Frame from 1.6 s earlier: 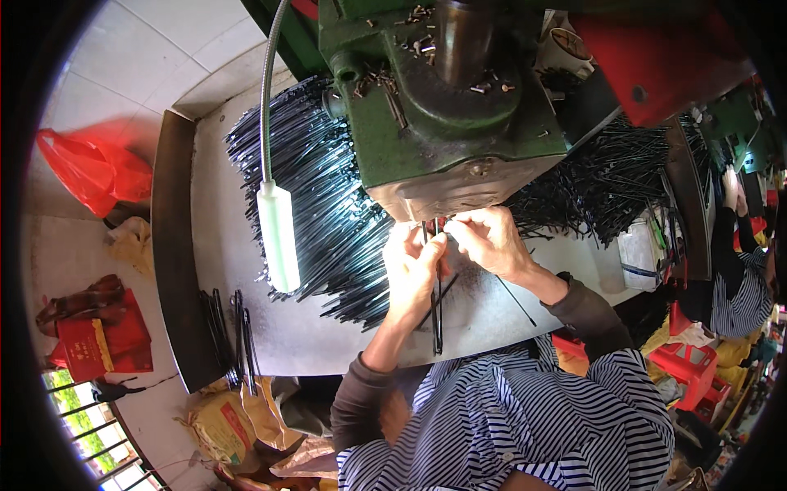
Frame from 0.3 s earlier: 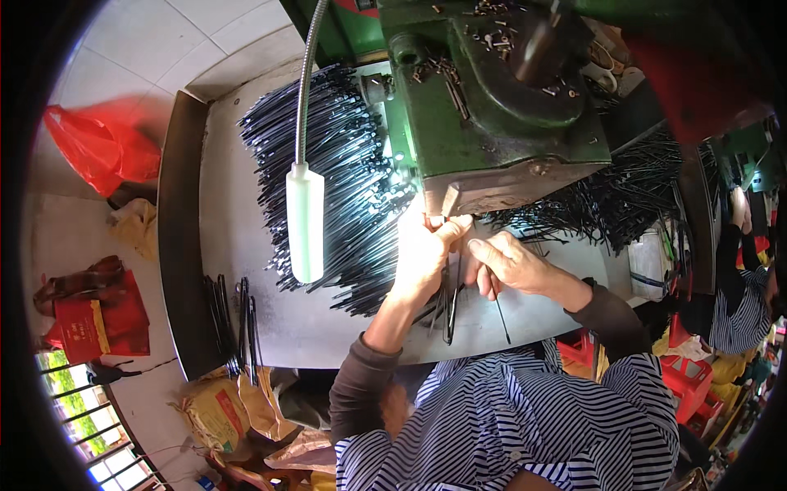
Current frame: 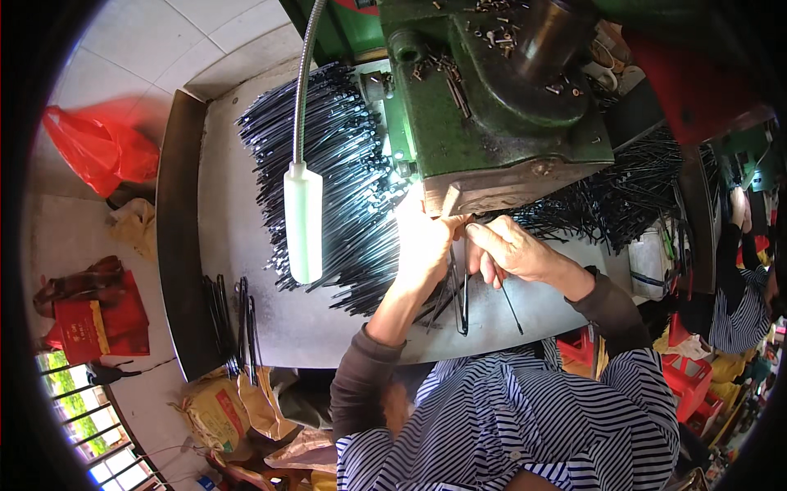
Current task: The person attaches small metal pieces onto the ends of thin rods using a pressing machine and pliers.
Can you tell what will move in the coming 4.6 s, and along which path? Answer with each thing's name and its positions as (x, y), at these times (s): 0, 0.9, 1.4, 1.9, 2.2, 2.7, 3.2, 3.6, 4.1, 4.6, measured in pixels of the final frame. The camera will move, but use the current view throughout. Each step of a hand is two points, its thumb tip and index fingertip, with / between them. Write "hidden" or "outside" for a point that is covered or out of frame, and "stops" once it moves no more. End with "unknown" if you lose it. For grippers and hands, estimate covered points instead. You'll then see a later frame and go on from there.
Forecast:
folded black rib assembly: (461, 292) (462, 297) (403, 313) hidden hidden hidden hidden hidden hidden hidden
short black strut: (458, 300) (458, 300) (458, 300) (458, 300) (458, 300) (452, 270) (445, 238) (442, 230) (445, 228) hidden
small wire hook: hidden hidden hidden hidden hidden (522, 260) (457, 246) (462, 238) (462, 230) (473, 221)
left hand: (464, 215)/(454, 193) (463, 208)/(461, 199) (404, 224)/(393, 225) (425, 310)/(421, 300) (459, 308)/(458, 298) (450, 300)/(453, 291) (441, 242)/(444, 225) (439, 237)/(440, 220) (441, 234)/(443, 219) (447, 227)/(459, 211)
right hand: (470, 230)/(474, 268) (483, 230)/(487, 268) (543, 245)/(551, 247) (662, 343)/(659, 345) (613, 400)/(607, 407) (527, 280)/(534, 282) (474, 261)/(465, 254) (472, 255)/(463, 236) (474, 248)/(466, 237) (477, 230)/(469, 224)

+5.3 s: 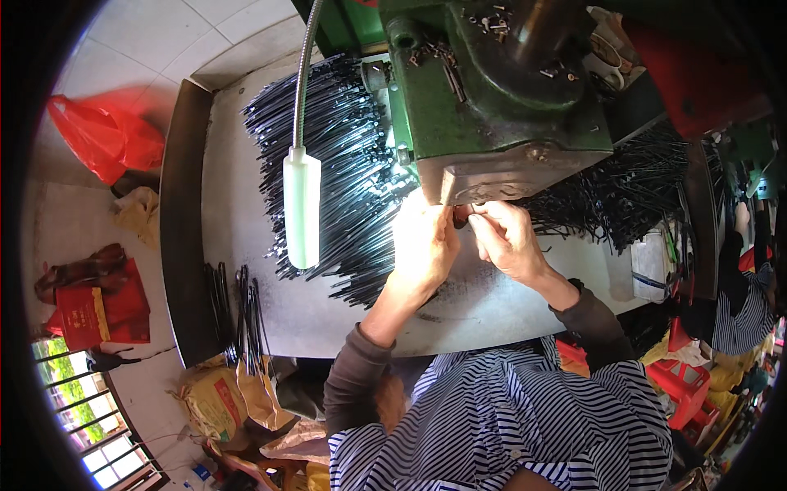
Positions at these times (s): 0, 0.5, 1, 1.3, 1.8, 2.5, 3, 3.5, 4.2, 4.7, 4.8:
short black strut: hidden hidden (475, 260) (499, 286) (483, 231) (489, 224) (490, 220) (461, 232) hidden hidden hidden
small wire hook: (472, 210) (479, 239) (484, 266) (486, 281) hidden hidden hidden hidden hidden hidden hidden
folded black rib assembly: hidden hidden hidden (376, 199) (436, 215) (445, 217) (437, 227) (428, 236) (466, 205) (479, 229) (482, 233)
left hand: (449, 209)/(456, 203) (454, 223)/(455, 211) (354, 202)/(351, 196) (384, 207)/(393, 188) (432, 224)/(435, 212) (438, 220)/(442, 216) (435, 232)/(440, 217) (412, 252)/(420, 261) (418, 203)/(419, 196) (437, 200)/(434, 200) (421, 199)/(422, 197)
right hand: (474, 219)/(463, 215) (469, 207)/(461, 224) (485, 267)/(480, 261) (511, 283)/(509, 276) (471, 235)/(471, 230) (476, 225)/(477, 225) (476, 225)/(474, 226) (465, 217)/(446, 221) (525, 180)/(513, 186) (523, 182)/(509, 188) (515, 182)/(500, 190)

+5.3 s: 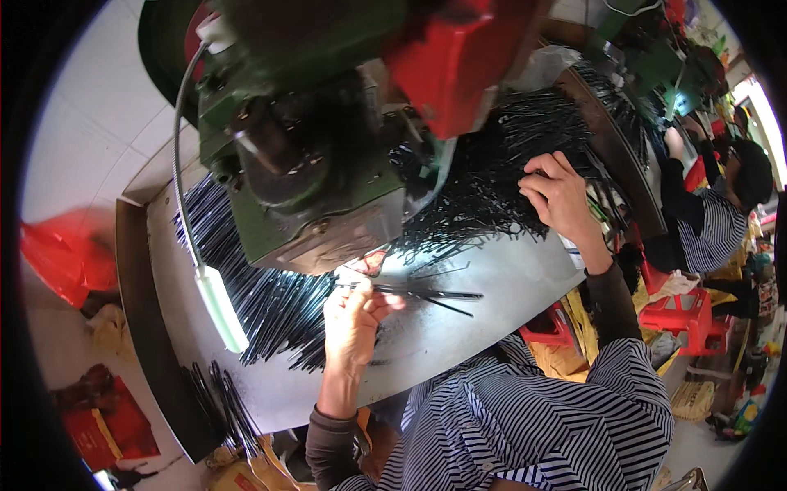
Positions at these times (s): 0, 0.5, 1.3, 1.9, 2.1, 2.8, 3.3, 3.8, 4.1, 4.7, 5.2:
short black strut: (443, 306) (393, 340) hidden hidden hidden hidden hidden (376, 354) (373, 354) (367, 353) (382, 349)
folded black rib assembly: (412, 292) (391, 318) (387, 331) (385, 328) (383, 326) (386, 326) (387, 324) (385, 332) (383, 327) (380, 332) (393, 328)
thin black rod: hidden (445, 297) (435, 297) (434, 299) (435, 297) (434, 297) (430, 297) (417, 317) (428, 316) (431, 300) (427, 308)
left hand: (365, 283)/(372, 275) (373, 272)/(376, 272) (373, 270)/(365, 264) (373, 268)/(367, 261) (372, 266)/(367, 255) (374, 266)/(365, 252) (377, 264)/(368, 251) (375, 264)/(359, 257) (374, 262)/(355, 253) (369, 264)/(353, 251) (374, 262)/(358, 254)
right hand: (524, 191)/(523, 184) (382, 260)/(381, 259) (381, 255)/(379, 258) (379, 254)/(376, 258) (381, 252)/(379, 257) (383, 248)/(380, 253) (384, 248)/(381, 251) (388, 280)/(405, 310) (391, 278)/(409, 309) (392, 266)/(414, 299) (390, 270)/(410, 305)

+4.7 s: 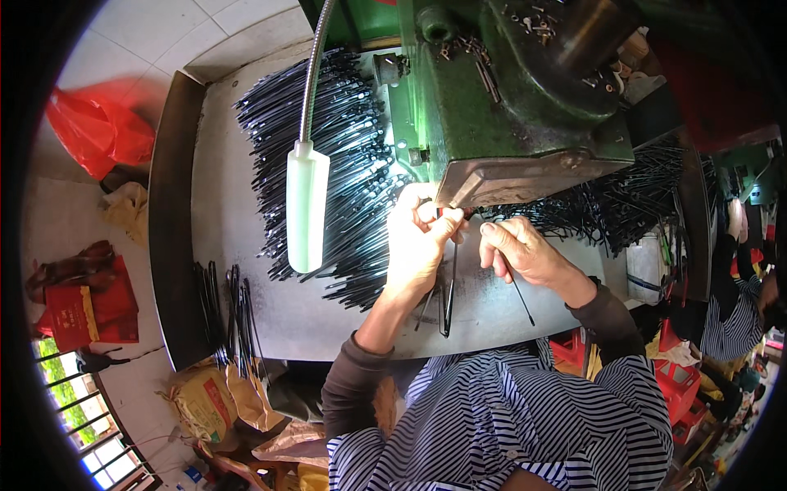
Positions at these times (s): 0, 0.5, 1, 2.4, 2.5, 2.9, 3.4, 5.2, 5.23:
short black strut: (424, 307) (442, 308) (448, 306) hidden hidden hidden hidden hidden hidden
folded black rib assembly: (446, 290) (462, 289) (466, 287) (459, 287) (458, 293) hidden hidden hidden hidden
thin black rod: (509, 274) (503, 280) (502, 282) (481, 283) (480, 289) hidden hidden hidden hidden
small wire hook: hidden hidden hidden (530, 252) (526, 253) (499, 239) (513, 255) (468, 218) (468, 218)
left hand: (462, 214)/(447, 194) (467, 213)/(453, 199) (468, 211)/(452, 194) (464, 202)/(459, 190) (458, 204)/(453, 194) (286, 291)/(273, 273) (428, 295)/(428, 291) (449, 218)/(451, 213) (450, 218)/(451, 214)
right hand: (485, 225)/(489, 266) (481, 228)/(484, 271) (479, 226)/(480, 269) (539, 256)/(536, 257) (535, 261)/(539, 263) (522, 250)/(521, 242) (504, 261)/(510, 261) (476, 231)/(472, 221) (476, 231)/(472, 220)

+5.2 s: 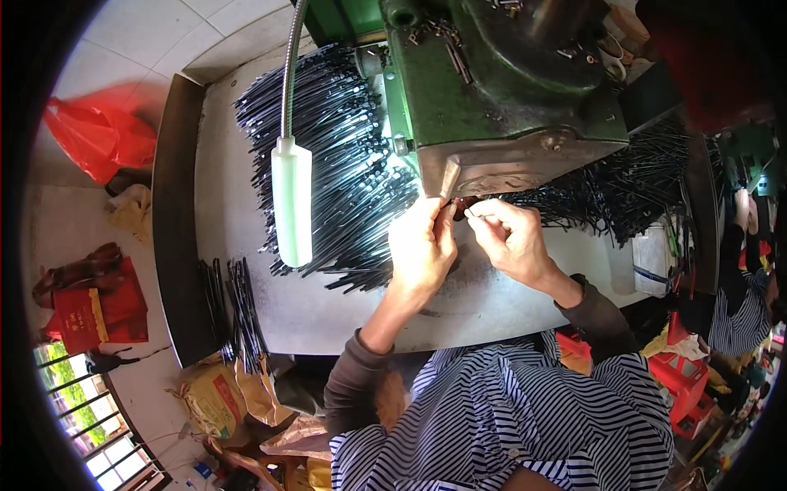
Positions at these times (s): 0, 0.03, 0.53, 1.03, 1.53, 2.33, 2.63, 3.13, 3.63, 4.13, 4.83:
short black strut: (444, 206) (445, 206) (447, 212) (449, 217) (452, 223) (510, 251) (488, 222) (488, 217) (491, 216) (490, 214) (473, 222)
folded black rib assembly: hidden hidden hidden hidden hidden (384, 194) (437, 205) (444, 206) (452, 208) (459, 210) (447, 217)
left hand: (449, 210)/(451, 205) (449, 210)/(451, 206) (453, 197)/(456, 201) (449, 204)/(449, 204) (399, 222)/(396, 206) (386, 203)/(390, 184) (439, 212)/(441, 199) (445, 210)/(448, 204) (441, 207)/(442, 211) (440, 206)/(445, 209) (441, 242)/(442, 225)
right hand: (476, 223)/(472, 212) (477, 222)/(472, 211) (478, 208)/(473, 206) (474, 205)/(467, 202) (458, 219)/(446, 231) (503, 256)/(505, 254) (477, 232)/(475, 225) (473, 222)/(469, 215) (475, 217)/(485, 220) (475, 218)/(483, 220) (481, 213)/(469, 216)

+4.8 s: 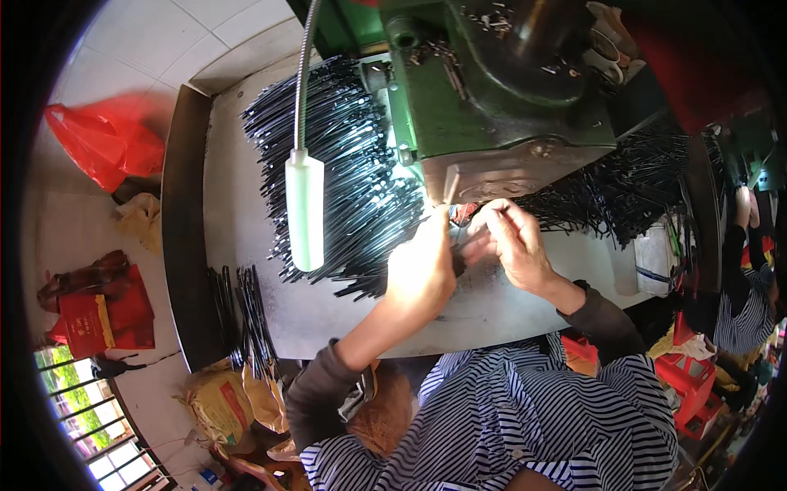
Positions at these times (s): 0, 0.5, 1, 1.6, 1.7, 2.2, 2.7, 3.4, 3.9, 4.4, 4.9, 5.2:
short black strut: (478, 228) (467, 233) (469, 221) hidden hidden hidden hidden (517, 235) (531, 293) (474, 312) hidden hidden
folded black rib assembly: (453, 223) (433, 239) (425, 245) (476, 205) (470, 207) (477, 204) (474, 203) (485, 208) (512, 268) (480, 289) (452, 281) (452, 289)
left hand: (447, 247)/(447, 231) (414, 256)/(428, 263) (401, 252)/(405, 255) (417, 194)/(424, 192) (416, 196)/(422, 193) (420, 195)/(427, 189) (416, 193)/(427, 192) (423, 206)/(432, 202) (466, 240)/(474, 239) (468, 234)/(473, 231) (467, 221)/(463, 214) (467, 223)/(458, 210)
right hand: (486, 218)/(474, 222) (475, 218)/(458, 223) (505, 203)/(484, 209) (532, 181)/(520, 184) (530, 184)/(516, 185) (533, 179)/(515, 177) (530, 179)/(513, 176) (572, 235)/(561, 238) (645, 192)/(644, 185) (495, 235)/(487, 214) (483, 211)/(478, 211) (479, 211)/(475, 212)

